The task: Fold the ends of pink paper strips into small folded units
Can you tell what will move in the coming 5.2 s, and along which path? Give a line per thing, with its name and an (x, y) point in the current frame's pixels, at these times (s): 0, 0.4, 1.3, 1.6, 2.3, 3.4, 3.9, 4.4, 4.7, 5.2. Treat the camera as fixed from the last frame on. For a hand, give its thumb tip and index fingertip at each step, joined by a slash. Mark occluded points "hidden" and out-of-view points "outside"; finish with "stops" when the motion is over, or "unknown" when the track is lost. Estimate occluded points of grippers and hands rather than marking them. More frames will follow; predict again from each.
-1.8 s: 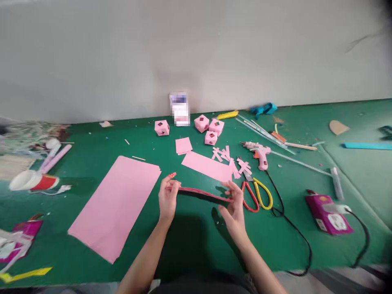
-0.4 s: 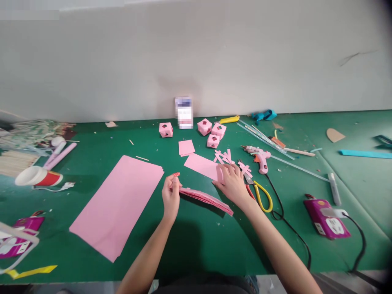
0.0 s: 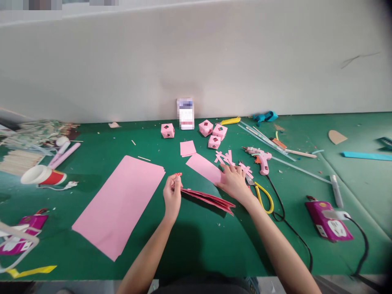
pink paper strip: (208, 171) (211, 173) (206, 193) hidden hidden hidden hidden hidden hidden hidden
left hand: (178, 177)/(182, 180) (176, 176)/(182, 183) (178, 176)/(171, 169) (178, 176)/(176, 171) (180, 177)/(177, 172) (182, 179)/(179, 174) (182, 179)/(179, 174) (172, 185)/(175, 180) (176, 194)/(174, 184) (171, 193)/(172, 189)
right hand: (216, 183)/(220, 165) (224, 183)/(220, 165) (217, 217)/(222, 187) (221, 208)/(224, 190) (222, 205)/(230, 189) (225, 207)/(233, 184) (230, 207)/(229, 201) (231, 206)/(229, 206) stops

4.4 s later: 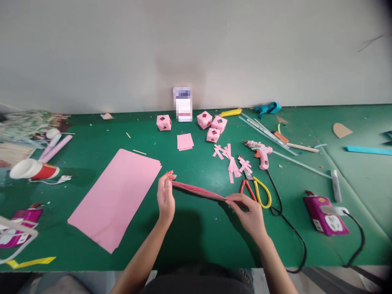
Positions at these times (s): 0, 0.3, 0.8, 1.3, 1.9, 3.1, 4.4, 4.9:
stack of pink paper strips: (200, 192) (198, 191) (200, 192) (199, 193) (200, 194) (198, 193) (214, 207) (200, 199)
left hand: (168, 179)/(172, 174) (172, 189)/(170, 179) (167, 188)/(168, 184) (166, 187)/(168, 184) (167, 186)/(167, 183) (166, 186)/(167, 183) (210, 212)/(219, 214) (207, 193)/(210, 193)
right hand: (228, 201)/(227, 200) (227, 200)/(227, 202) (228, 202)/(227, 200) (228, 201)/(228, 199) (226, 204)/(228, 196) (229, 199)/(228, 200) (233, 213)/(228, 209) (206, 179)/(205, 181)

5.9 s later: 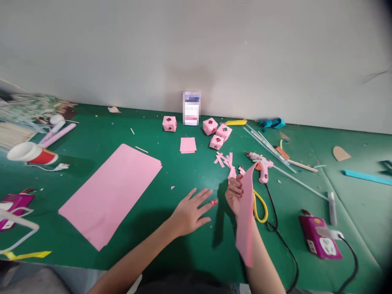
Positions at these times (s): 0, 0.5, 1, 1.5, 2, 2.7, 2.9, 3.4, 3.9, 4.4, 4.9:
stack of pink paper strips: (246, 214) (266, 213) (246, 237) (251, 235) (233, 217) (180, 237) (185, 223) (210, 200) (187, 204) (192, 203) (193, 205)
left hand: (209, 218)/(215, 202) (205, 187)/(198, 171) (208, 179)/(207, 172) (200, 175)/(208, 168) (174, 166)/(177, 155) (203, 192)/(207, 177) (183, 176)/(178, 159) (176, 174)/(172, 160) (170, 172)/(179, 168) (186, 177)/(182, 170) (188, 181)/(184, 169)
right hand: (237, 177)/(238, 178) (238, 181)/(241, 176) (252, 192)/(249, 189) (249, 190)/(247, 191) (244, 189)/(243, 189) (189, 212)/(187, 210) (195, 203)/(193, 203) (218, 183)/(219, 186) (196, 185)/(195, 189) (198, 182)/(198, 185) (202, 176)/(201, 179)

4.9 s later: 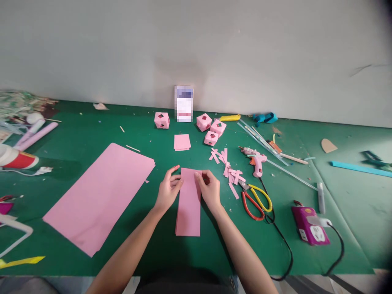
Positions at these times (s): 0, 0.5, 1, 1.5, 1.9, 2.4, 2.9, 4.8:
pink paper strip: hidden hidden hidden (191, 202) (181, 199) (186, 148) (191, 158) (182, 161)
left hand: (183, 178)/(179, 167) (182, 177)/(178, 168) (183, 182)/(178, 170) (182, 177)/(177, 170) (184, 171)/(181, 161) (185, 142)/(178, 126) (195, 151)/(188, 133) (178, 153)/(175, 129)
right hand: (197, 173)/(196, 176) (204, 171)/(199, 165) (205, 174)/(196, 172) (206, 172)/(192, 177) (192, 179)/(190, 174) (195, 142)/(194, 143) (198, 152)/(198, 156) unknown

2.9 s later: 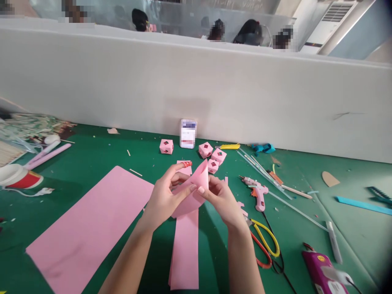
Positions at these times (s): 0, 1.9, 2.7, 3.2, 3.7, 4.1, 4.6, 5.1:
pink paper strip: (192, 191) (183, 196) (181, 200) (183, 197) (185, 198) (185, 196) (186, 199) (186, 202)
left hand: (196, 184)/(190, 165) (180, 187)/(179, 164) (182, 191)/(176, 163) (183, 190)/(180, 164) (185, 189)/(182, 165) (183, 187)/(180, 164) (184, 190)/(181, 168) (185, 191)/(182, 169)

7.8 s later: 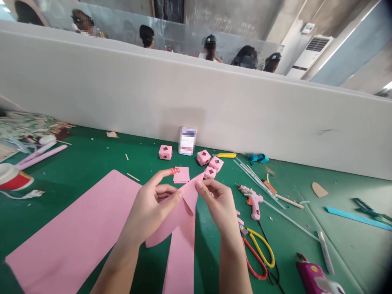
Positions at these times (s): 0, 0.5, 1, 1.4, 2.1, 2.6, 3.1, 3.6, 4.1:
pink paper strip: (179, 209) (179, 205) (182, 201) (183, 200) (176, 197) (176, 193) (175, 192) (176, 193) (176, 189)
left hand: (184, 188)/(177, 173) (184, 184)/(176, 169) (182, 184)/(174, 171) (176, 179)/(166, 170) (182, 182)/(169, 166) (184, 183)/(170, 163) (183, 181)/(167, 160) (184, 181)/(165, 158) (186, 184)/(166, 159)
right hand: (197, 181)/(193, 189) (193, 184)/(190, 189) (197, 184)/(198, 194) (200, 183)/(202, 193) (181, 193)/(179, 198) (184, 192)/(183, 196) (188, 190)/(188, 194) (190, 188)/(188, 193) (190, 187)/(189, 191)

